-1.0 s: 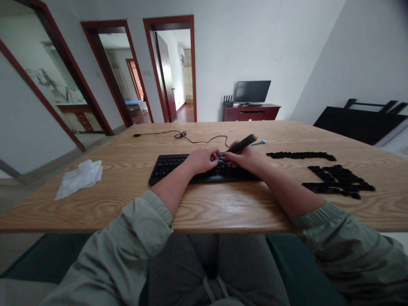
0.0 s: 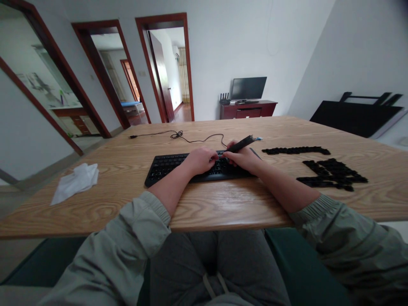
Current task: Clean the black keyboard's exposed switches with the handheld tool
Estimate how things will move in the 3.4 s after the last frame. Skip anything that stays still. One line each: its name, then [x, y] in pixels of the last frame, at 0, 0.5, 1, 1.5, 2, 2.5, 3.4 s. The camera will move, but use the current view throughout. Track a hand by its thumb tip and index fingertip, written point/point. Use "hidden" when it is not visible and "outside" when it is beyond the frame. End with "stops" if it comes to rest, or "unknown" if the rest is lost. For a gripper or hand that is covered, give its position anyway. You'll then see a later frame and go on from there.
black handheld cleaning tool: [240, 145] [241, 144] [241, 148] [247, 148] [252, 145] [255, 148] [248, 150]
left hand: [214, 160]/[216, 161] [215, 160]/[218, 161] [216, 160]/[218, 162] [216, 161]/[218, 160] [217, 160]/[219, 159] [221, 157]/[220, 162] [221, 156]/[224, 162]
right hand: [224, 155]/[227, 150] [225, 154]/[228, 150] [224, 156]/[228, 153] [230, 147]/[231, 149] [235, 140]/[233, 144] [238, 140]/[234, 148] [229, 149]/[231, 156]

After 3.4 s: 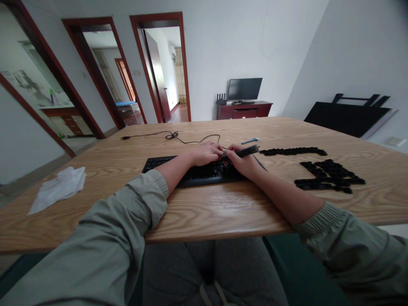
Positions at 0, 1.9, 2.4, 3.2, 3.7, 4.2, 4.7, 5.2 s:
black handheld cleaning tool: [245, 152] [227, 141] [211, 141] [216, 142] [206, 133] [168, 122] stops
small black keycap: hidden hidden hidden hidden [221, 160] [221, 164] [223, 166] [263, 151]
left hand: [217, 158]/[221, 164] [221, 159]/[220, 157] [217, 156]/[212, 157] [213, 151]/[214, 152] [206, 143]/[205, 147] [174, 135]/[174, 142] stops
right hand: [225, 151]/[227, 158] [215, 154]/[220, 151] [219, 165]/[212, 162] [216, 164]/[211, 162] [218, 163]/[210, 152] [219, 169]/[216, 167] [226, 169]/[220, 170] [267, 150]/[264, 149]

